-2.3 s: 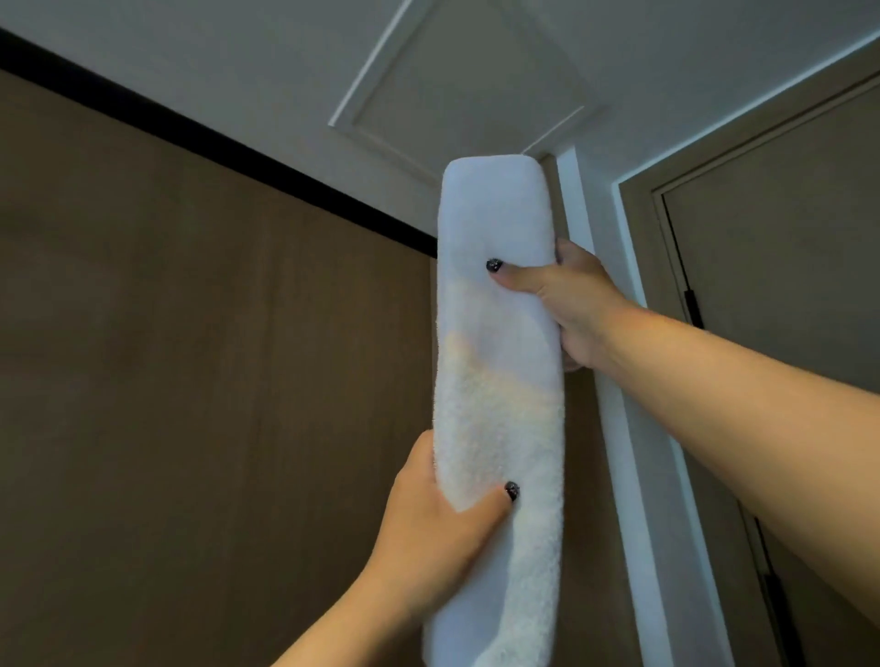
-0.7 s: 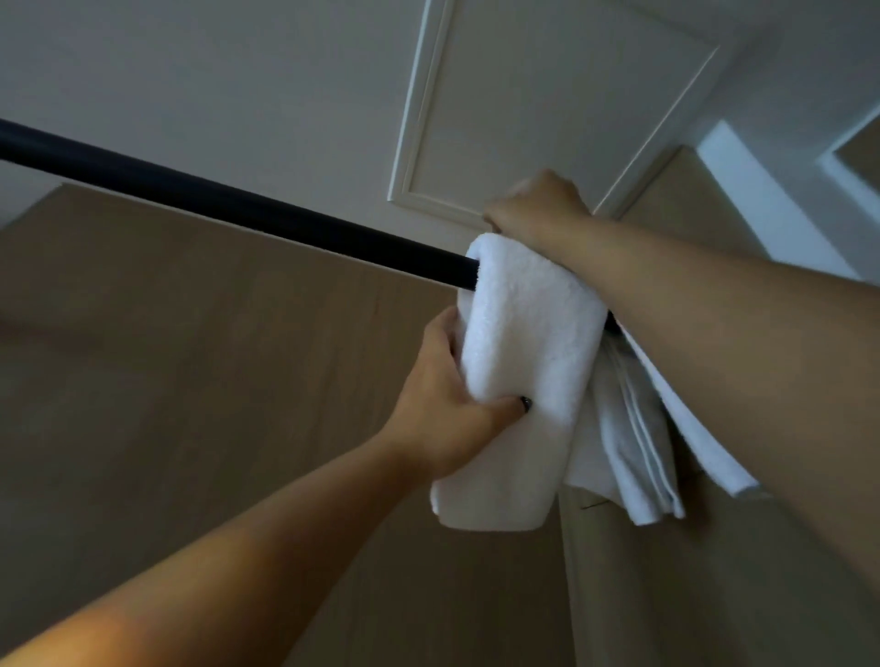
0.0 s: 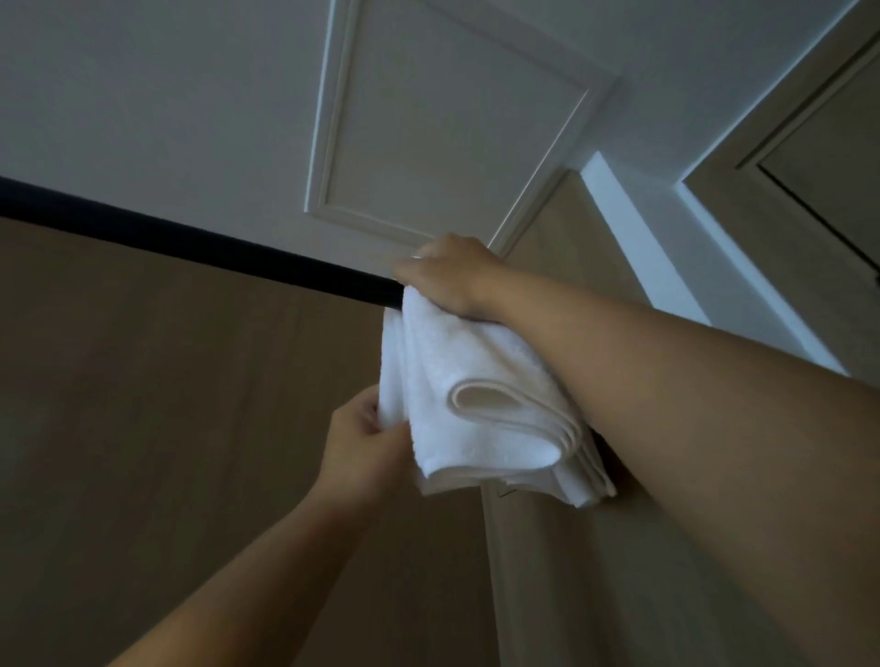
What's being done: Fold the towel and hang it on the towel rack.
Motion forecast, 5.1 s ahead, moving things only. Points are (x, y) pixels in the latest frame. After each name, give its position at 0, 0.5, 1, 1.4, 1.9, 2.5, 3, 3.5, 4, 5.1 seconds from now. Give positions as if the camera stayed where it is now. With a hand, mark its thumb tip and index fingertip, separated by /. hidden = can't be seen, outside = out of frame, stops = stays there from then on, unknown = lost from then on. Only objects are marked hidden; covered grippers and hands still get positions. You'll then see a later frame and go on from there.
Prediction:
white hand towel: (474, 385) (437, 377) (460, 354) (461, 354) (449, 356) (444, 387) (444, 387) (444, 387) hidden hidden
left hand: (443, 423)/(433, 416) (413, 376)/(445, 389) (439, 384)/(435, 400) (439, 393)/(425, 437) (346, 471)/(334, 452) unknown
right hand: (395, 266)/(429, 291) (448, 299)/(436, 254) (485, 419)/(515, 402) (480, 391)/(479, 434) (526, 485)/(527, 521) unknown

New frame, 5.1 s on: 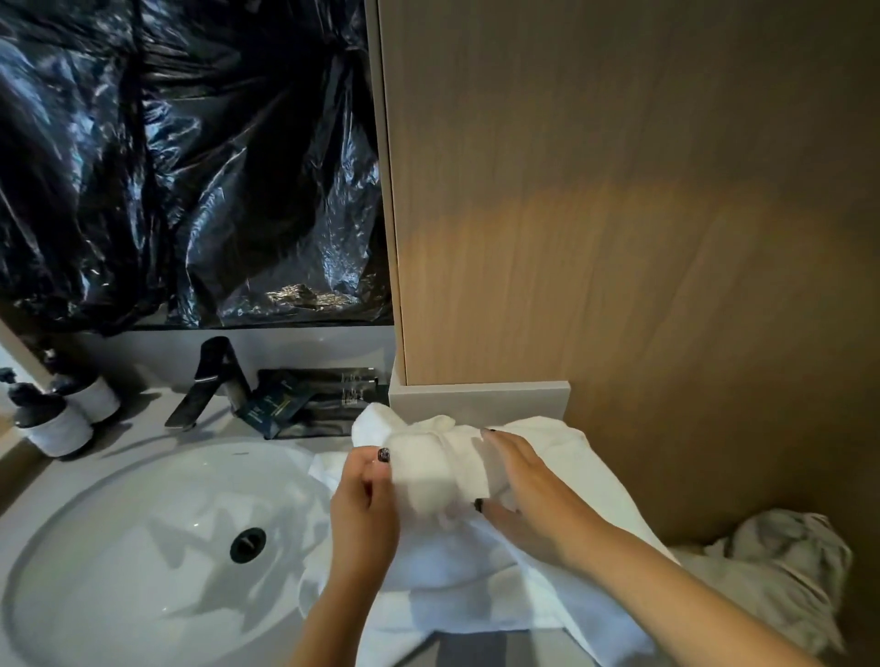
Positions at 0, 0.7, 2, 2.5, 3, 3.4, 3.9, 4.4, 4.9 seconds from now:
white hand towel: (447, 529) (429, 458) outside outside outside outside outside outside outside
left hand: (379, 456)/(392, 470) (276, 441)/(264, 450) outside unknown
right hand: (475, 495)/(476, 428) (369, 316)/(362, 346) unknown

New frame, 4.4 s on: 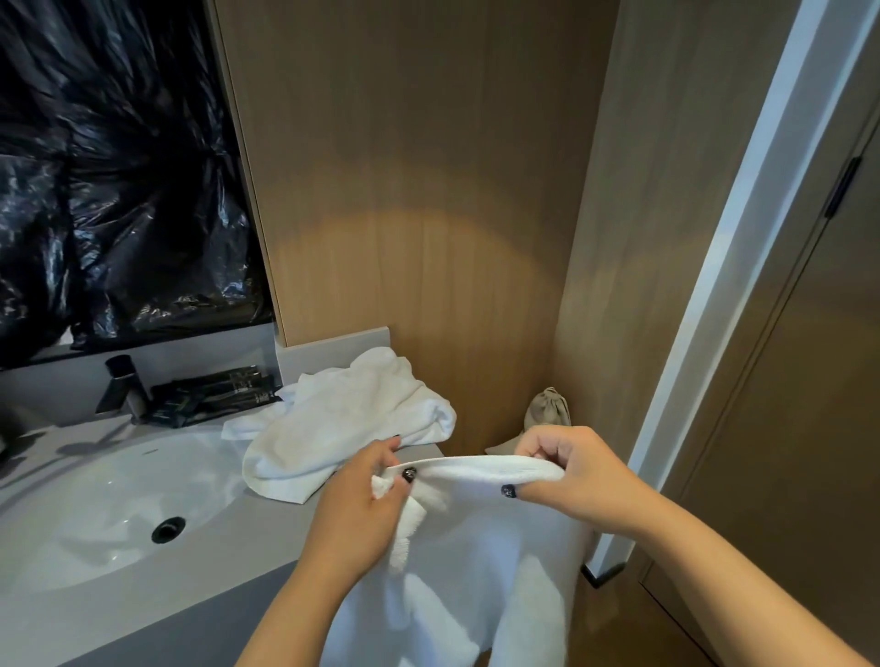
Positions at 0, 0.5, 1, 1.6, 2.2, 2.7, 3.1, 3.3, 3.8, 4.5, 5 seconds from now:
white hand towel: (461, 557) (440, 578) (426, 568) (466, 562) (436, 560) (411, 531) (465, 590) (457, 593) (443, 606) (426, 610) (437, 595)
left hand: (406, 472)/(405, 482) (406, 501)/(425, 469) (371, 469)/(377, 474) (430, 470)/(438, 440) (349, 462)/(343, 470) (350, 464)/(325, 457) (423, 503)/(384, 467) (426, 513)/(404, 461) (433, 500)/(436, 462) (423, 515)/(445, 494) (418, 498)/(449, 484)
right hand: (502, 489)/(515, 477) (434, 486)/(419, 480) (448, 474)/(453, 483) (473, 448)/(465, 453) (503, 456)/(510, 477) (511, 443)/(496, 439) (475, 501)/(449, 486) (457, 522)/(457, 506) (473, 492)/(475, 507) (432, 506)/(439, 501) (444, 484)/(449, 481)

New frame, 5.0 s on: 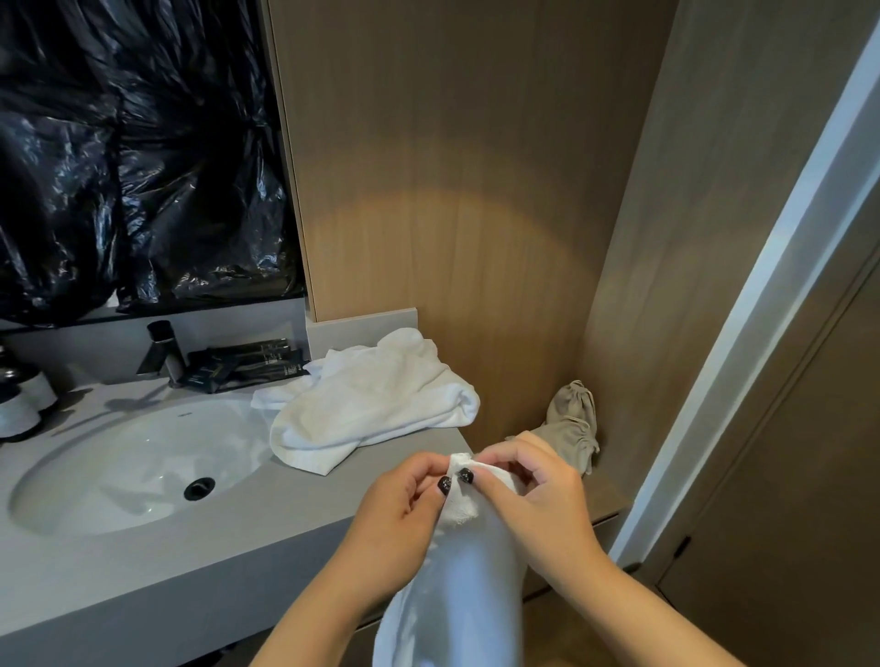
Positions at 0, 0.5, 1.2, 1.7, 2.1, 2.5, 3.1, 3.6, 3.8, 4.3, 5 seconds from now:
white hand towel: (457, 578) (458, 588) (470, 571) (475, 522) (479, 520) (512, 487) (560, 506) (602, 512) (561, 543) (403, 467) (362, 437)
left hand: (442, 480)/(474, 468) (443, 497)/(463, 495) (468, 501)/(471, 477) (460, 481)/(407, 524) (433, 490)/(379, 520) (412, 492)/(354, 513) (410, 417)/(407, 427) (421, 446)/(416, 433) (396, 467)/(387, 444) (262, 452)/(275, 436) (264, 397)/(248, 389)
right hand: (469, 468)/(475, 465) (461, 487)/(477, 491) (468, 437)/(474, 453) (501, 370)/(515, 391) (536, 340)/(543, 362) (630, 335)/(630, 354) (719, 385)/(707, 396) (760, 407)/(745, 423) (704, 429)/(690, 438) (513, 386)/(508, 391) (425, 347)/(423, 348)

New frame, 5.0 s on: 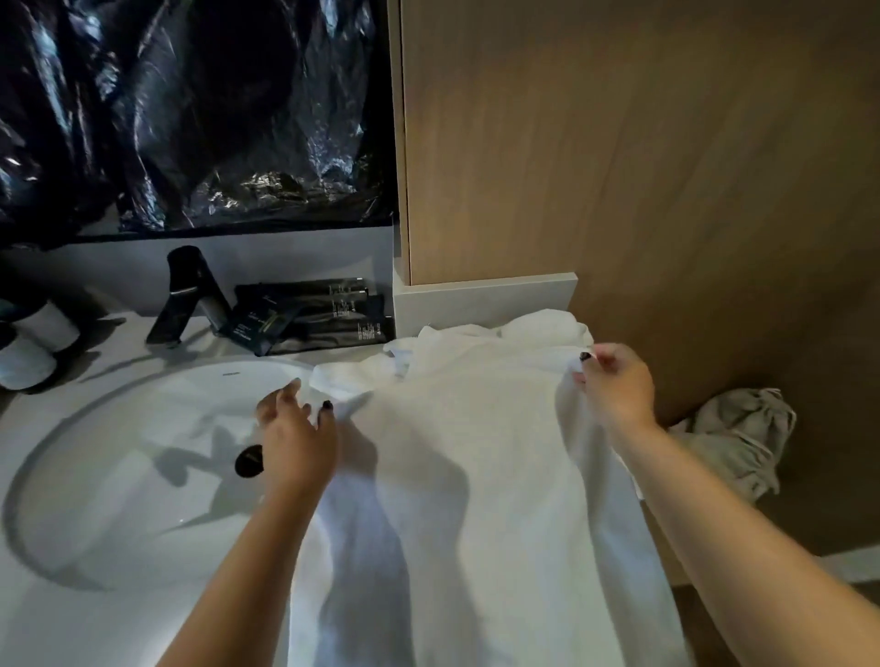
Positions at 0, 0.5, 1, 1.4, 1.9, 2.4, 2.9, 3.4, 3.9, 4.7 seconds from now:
white hand towel: (467, 516) (476, 490) (469, 495) (468, 520) (471, 523) (473, 539) (471, 539) (475, 541) (481, 530) (481, 530)
left hand: (322, 408)/(300, 386) (439, 443)/(426, 394) (429, 486)/(406, 438) (412, 559)/(399, 500) (418, 595)/(414, 531) (438, 608)/(425, 531) (579, 637)/(562, 552) (586, 645)/(564, 550) (583, 658)/(546, 575) (387, 648)/(363, 576)
right hand: (588, 361)/(583, 358) (493, 421)/(501, 363) (500, 449)/(497, 393) (509, 505)/(531, 443) (486, 585)/(493, 521) (644, 595)/(638, 557) outside outside outside/(713, 662) (590, 640)/(577, 552)

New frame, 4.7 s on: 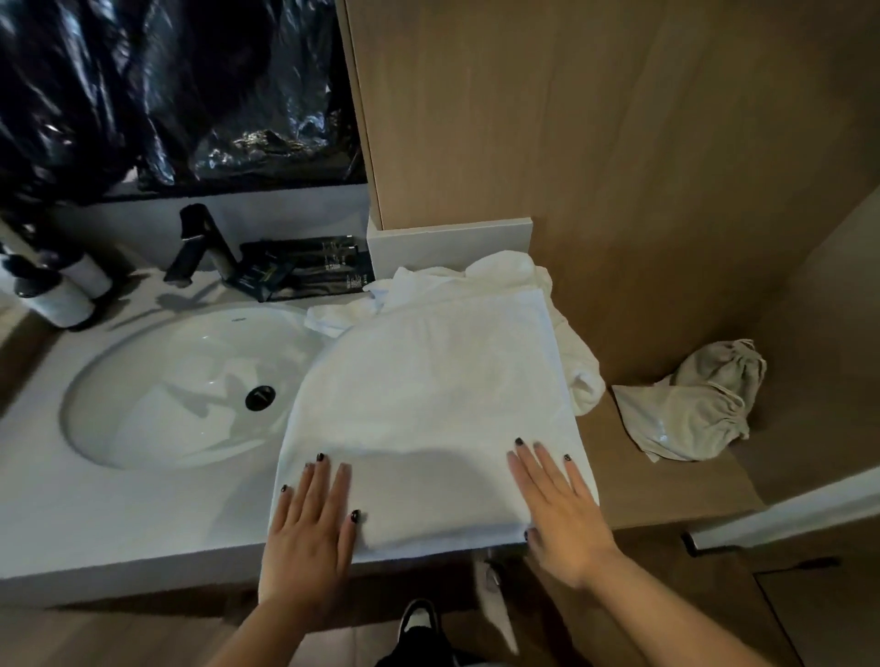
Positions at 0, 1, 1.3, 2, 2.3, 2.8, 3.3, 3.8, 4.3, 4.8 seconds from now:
white hand towel: (437, 426) (437, 426) (436, 447) (419, 464) (419, 481) (407, 488) (400, 496) (390, 506) (407, 461) (404, 464)
left hand: (353, 513)/(339, 465) (299, 533)/(309, 537) (311, 557)/(318, 569) (268, 606)/(281, 590) (241, 618)/(252, 610) (199, 602)/(223, 596) (169, 610)/(174, 618) (191, 517)/(185, 538) (253, 394)/(250, 430) (302, 395)/(296, 410)
right hand: (529, 522)/(517, 448) (472, 631)/(456, 619) (426, 620)/(410, 616) (412, 576)/(417, 560) (513, 584)/(527, 582) (591, 609)/(560, 589) (616, 622)/(607, 604) (597, 538)/(592, 530) (539, 376)/(530, 380) (513, 383)/(520, 388)

